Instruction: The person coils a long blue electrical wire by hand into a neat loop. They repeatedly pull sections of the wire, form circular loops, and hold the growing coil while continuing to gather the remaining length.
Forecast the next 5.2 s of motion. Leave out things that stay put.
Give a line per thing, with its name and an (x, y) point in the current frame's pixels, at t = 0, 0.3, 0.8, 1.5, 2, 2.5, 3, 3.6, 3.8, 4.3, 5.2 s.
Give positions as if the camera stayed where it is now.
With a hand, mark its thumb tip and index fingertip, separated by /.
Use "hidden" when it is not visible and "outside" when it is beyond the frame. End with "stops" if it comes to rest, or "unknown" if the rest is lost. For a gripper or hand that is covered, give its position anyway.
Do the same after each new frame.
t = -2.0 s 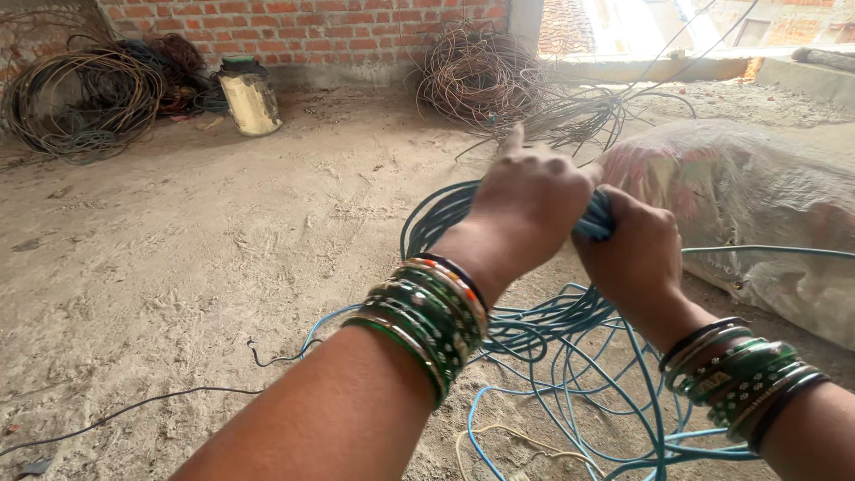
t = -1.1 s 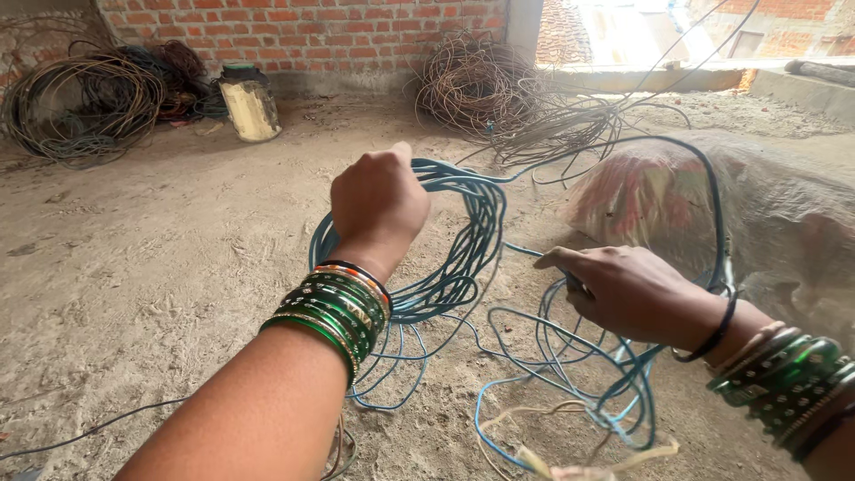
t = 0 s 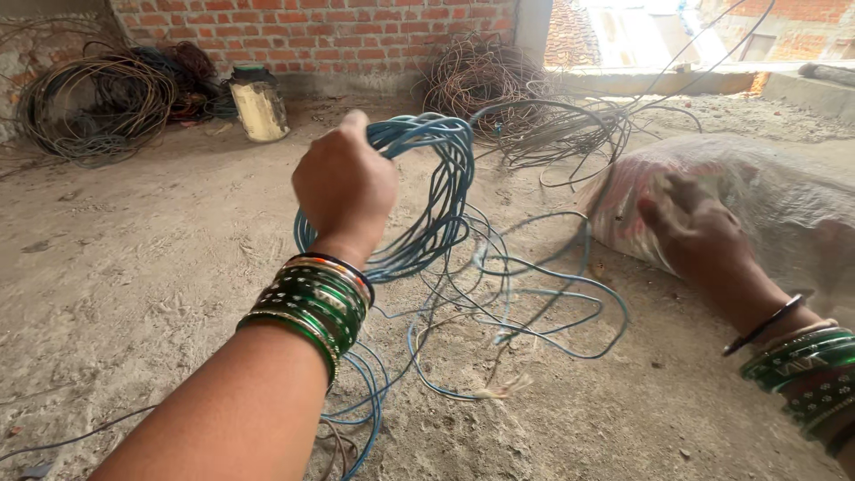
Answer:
blue electrical wire coil: (394, 200) (436, 206) (432, 214) (440, 213) (543, 172) (516, 207) (560, 164) (463, 148) (489, 117) (545, 91) (501, 170)
left hand: (362, 147)/(369, 145) (415, 150)/(428, 129) (399, 160)/(409, 161) (428, 151)/(445, 138) (500, 121)/(504, 98) (499, 144)/(506, 127) (536, 92)/(520, 64) (415, 78)/(397, 63) (449, 45)/(434, 35) (502, 14)/(478, 13) (414, 130)/(369, 107)
right hand: (643, 206)/(664, 181) (631, 188)/(673, 158) (621, 213)/(586, 220) (626, 183)/(681, 162) (611, 205)/(623, 177) (632, 220)/(640, 233) (816, 98)/(652, 107) (684, 137)/(665, 136) (673, 94)/(633, 118) (690, 62)/(647, 77) (576, 118)/(583, 121)

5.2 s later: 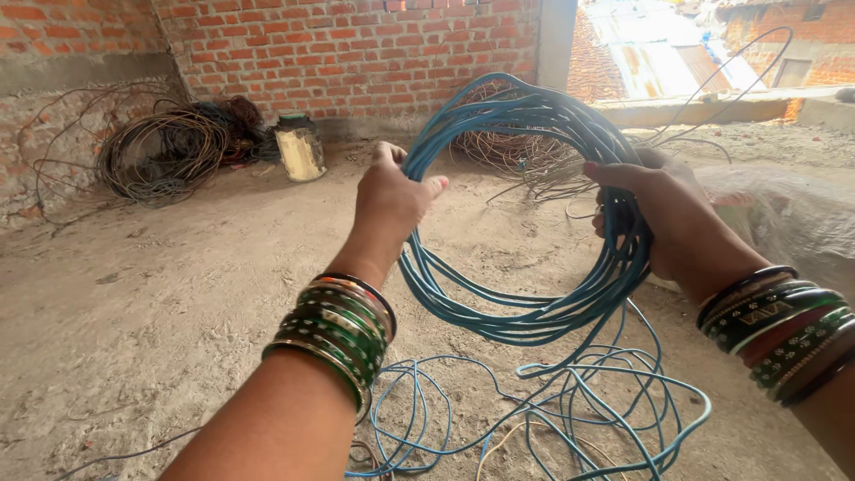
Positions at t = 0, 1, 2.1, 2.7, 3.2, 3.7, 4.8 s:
blue electrical wire coil: (525, 211) (465, 279) (490, 223) (524, 146) (522, 110) (561, 108) (568, 139)
left hand: (448, 178)/(409, 159) (433, 171)/(445, 189) (412, 160)/(407, 158) (413, 77)/(397, 95) (375, 48)/(370, 78) (424, 68)/(414, 88) (472, 146)/(413, 90)
right hand: (591, 166)/(598, 167) (509, 246)/(537, 173) (611, 159)/(544, 179) (604, 212)/(566, 160) (545, 208)/(550, 184) (575, 196)/(583, 215) (635, 158)/(644, 161)

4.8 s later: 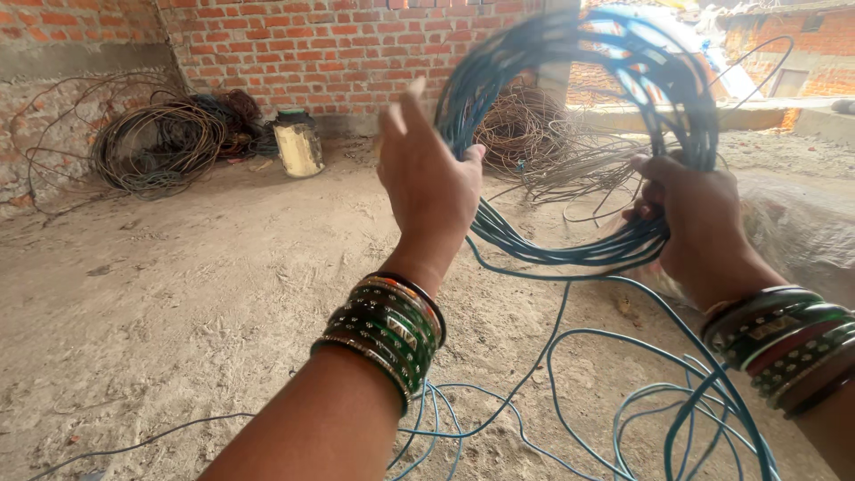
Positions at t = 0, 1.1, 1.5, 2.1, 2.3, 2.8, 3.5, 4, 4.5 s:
blue electrical wire coil: (574, 140) (422, 253) (379, 263) (468, 213) (465, 212) (503, 218) (521, 229) (521, 275) (478, 238)
left hand: (477, 145)/(419, 85) (410, 216)/(414, 215) (363, 229)/(367, 217) (469, 197)/(478, 166) (470, 203)/(473, 165) (492, 197)/(476, 170) (507, 188)/(488, 177) (543, 210)/(545, 213) (461, 173)/(464, 174)
right hand: (640, 161)/(649, 164) (596, 284)/(569, 235) (579, 286)/(565, 247) (600, 218)/(622, 190) (606, 212)/(612, 234) (672, 196)/(649, 187) (589, 208)/(616, 214) (553, 237)/(566, 215) (592, 185)/(605, 160)

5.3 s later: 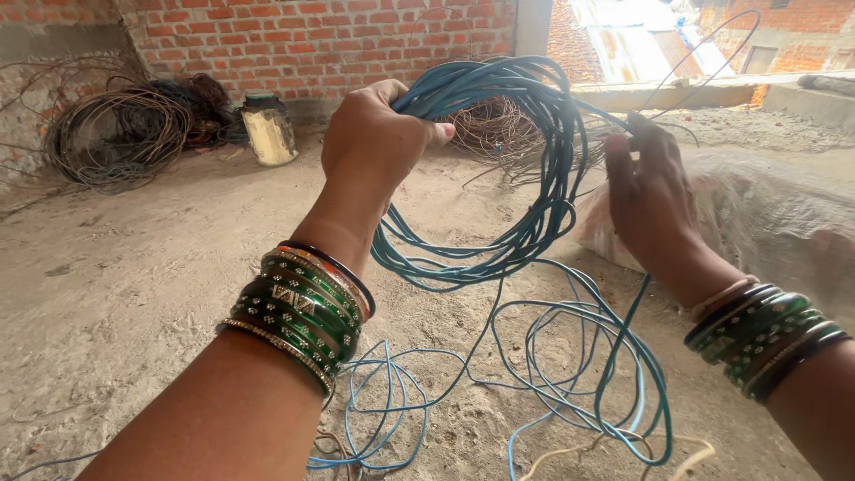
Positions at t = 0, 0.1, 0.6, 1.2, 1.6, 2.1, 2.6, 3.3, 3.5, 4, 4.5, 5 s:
blue electrical wire coil: (478, 174) (485, 175) (542, 154) (536, 131) (528, 136) (607, 88) (671, 115) (688, 132) (709, 125) (520, 220) (512, 284) (504, 309)
left hand: (452, 131)/(425, 106) (463, 132)/(437, 98) (501, 108)/(480, 98) (469, 78)/(449, 79) (454, 80)/(441, 79) (491, 150)/(459, 172) (472, 175)/(487, 182) (362, 160)/(360, 149) (357, 162)/(359, 157) (500, 126)/(489, 124) (496, 165)/(455, 160) (521, 246)/(495, 193)
right hand: (613, 133)/(629, 112) (650, 117)/(621, 123) (754, 113)/(650, 88) (618, 160)/(620, 121) (605, 155)/(609, 157) (673, 132)/(677, 130) (716, 152)/(728, 150) (739, 159)/(734, 162) (752, 155)/(744, 158) (563, 200)/(575, 203) (529, 242)/(552, 240) (535, 246)/(541, 245)

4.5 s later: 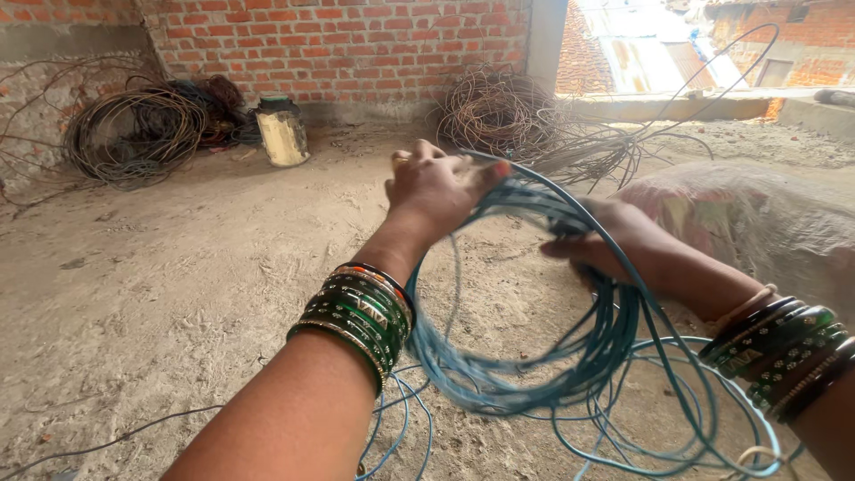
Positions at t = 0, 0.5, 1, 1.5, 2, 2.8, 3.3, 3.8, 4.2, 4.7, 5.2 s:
blue electrical wire coil: (524, 291) (515, 316) (395, 267) (402, 188) (439, 202) (423, 160) (401, 189) (411, 197) (445, 230) (492, 219) (502, 209)
left hand: (511, 172)/(469, 167) (534, 253)/(509, 200) (376, 203)/(392, 189) (369, 120)/(351, 94) (387, 127)/(344, 97) (340, 99)/(308, 83) (330, 137)/(322, 109) (356, 137)/(362, 106) (429, 167)/(411, 102) (473, 162)/(453, 132) (473, 150)/(450, 124)
right hand: (542, 250)/(565, 248) (549, 254)/(554, 253) (719, 145)/(675, 169) (553, 269)/(547, 264) (655, 90)/(639, 84) (675, 113)/(680, 111) (666, 145)/(665, 164) (567, 180)/(594, 189) (560, 165)/(560, 146) (660, 156)/(607, 200) (687, 173)/(596, 184)

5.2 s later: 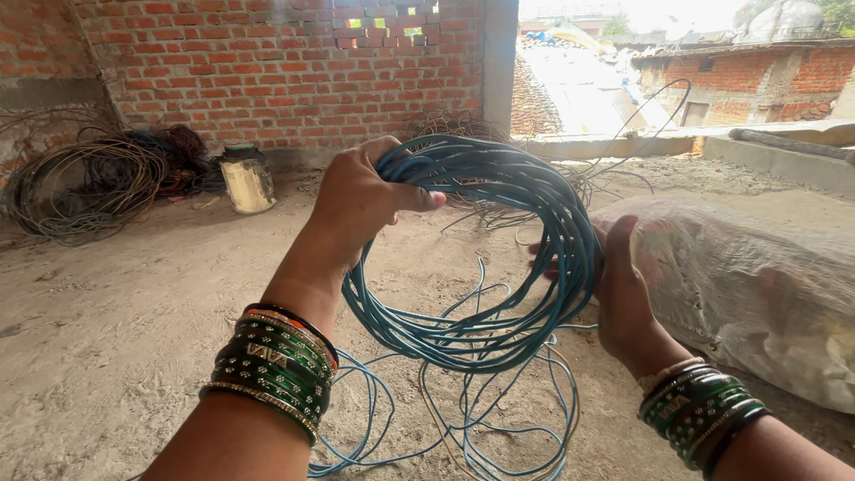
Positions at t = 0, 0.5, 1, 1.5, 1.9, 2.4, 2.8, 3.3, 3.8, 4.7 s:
blue electrical wire coil: (472, 254) (482, 223) (491, 227) (468, 281) (459, 319) (411, 302) (418, 267) (452, 205) (493, 195) (496, 234)
left hand: (442, 203)/(420, 181) (430, 172)/(412, 154) (432, 176)/(407, 169) (479, 221)/(478, 151) (465, 223)/(487, 211) (378, 212)/(399, 199) (354, 201)/(354, 175) (355, 124)/(361, 136) (392, 145)/(395, 148) (560, 192)/(582, 157)
right hand: (629, 215)/(554, 226) (561, 257)/(559, 215) (548, 242)/(551, 248) (518, 267)/(529, 271) (496, 283)/(514, 279) (531, 321)/(525, 283) (517, 322)/(526, 261) (543, 265)/(540, 232) (543, 252)/(541, 234) (565, 237)/(576, 237)

